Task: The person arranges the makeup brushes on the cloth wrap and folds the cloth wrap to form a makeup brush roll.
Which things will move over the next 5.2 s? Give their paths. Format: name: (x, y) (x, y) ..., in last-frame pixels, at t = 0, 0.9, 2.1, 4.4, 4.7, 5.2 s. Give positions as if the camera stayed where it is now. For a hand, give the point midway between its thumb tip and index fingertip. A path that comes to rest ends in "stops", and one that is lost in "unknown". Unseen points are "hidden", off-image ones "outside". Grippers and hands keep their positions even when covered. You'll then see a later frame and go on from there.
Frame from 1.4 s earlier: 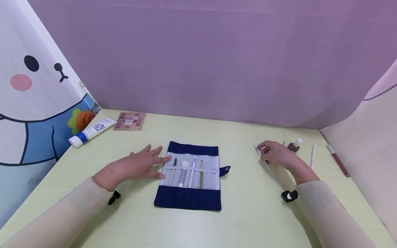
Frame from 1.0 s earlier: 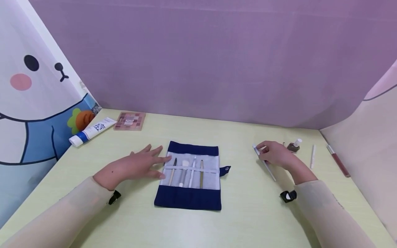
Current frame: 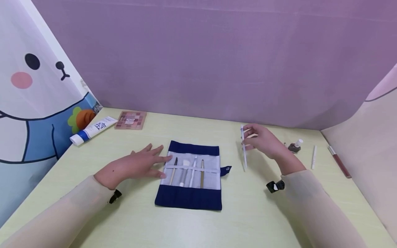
pale blue makeup brush: (244, 148) (216, 145) (208, 171) stops
right hand: (241, 136) (218, 135) (208, 156) (289, 157) (286, 158) (282, 159)

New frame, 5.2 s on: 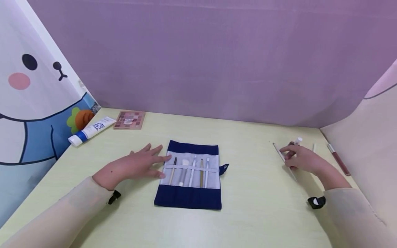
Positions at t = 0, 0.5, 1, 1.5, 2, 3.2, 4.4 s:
thin white makeup brush: (285, 161) (279, 157) (260, 144) (236, 130) (218, 144) (214, 165) (213, 172)
right hand: (281, 157) (276, 153) (258, 140) (236, 129) (218, 143) (213, 151) (217, 148)

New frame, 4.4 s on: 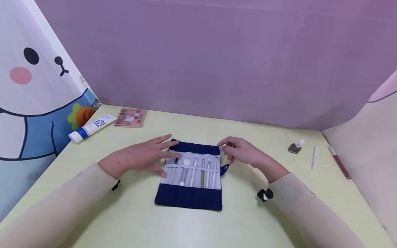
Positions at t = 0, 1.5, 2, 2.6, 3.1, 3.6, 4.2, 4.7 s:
navy cloth brush wrap: (190, 174) (189, 169) (189, 164) (193, 163) (195, 163) (194, 162) (196, 160) (196, 158)
pale blue makeup brush: (208, 172) (202, 160) (197, 153) stops
thin white makeup brush: (215, 172) (206, 153) (201, 150) (199, 144) stops
left hand: (173, 167) (175, 168) (174, 167) (173, 177) (172, 187) (168, 183) (169, 174) (170, 158)
right hand: (219, 148) (201, 166) (177, 190) (198, 186) (214, 180) (216, 182) (218, 172) (218, 161)

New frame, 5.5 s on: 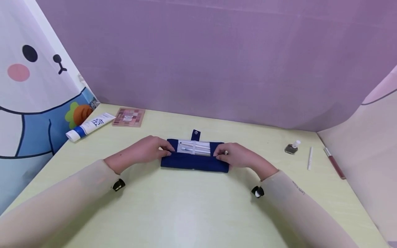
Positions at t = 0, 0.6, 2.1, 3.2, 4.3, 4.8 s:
navy cloth brush wrap: (195, 156) (194, 156) (195, 156) (195, 165) (195, 160) (194, 160)
left hand: (170, 154) (169, 156) (174, 166) (174, 172) (173, 154) (175, 154)
right hand: (216, 158) (215, 158) (211, 169) (214, 169) (212, 155) (211, 156)

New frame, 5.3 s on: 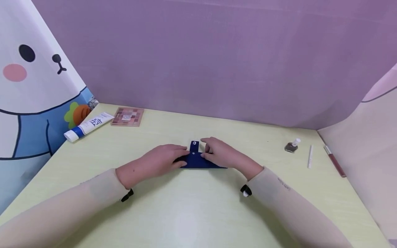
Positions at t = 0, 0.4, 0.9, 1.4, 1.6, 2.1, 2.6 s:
right hand: (200, 147) (198, 148) (198, 152) (198, 156) (198, 157) (197, 159) (196, 160)

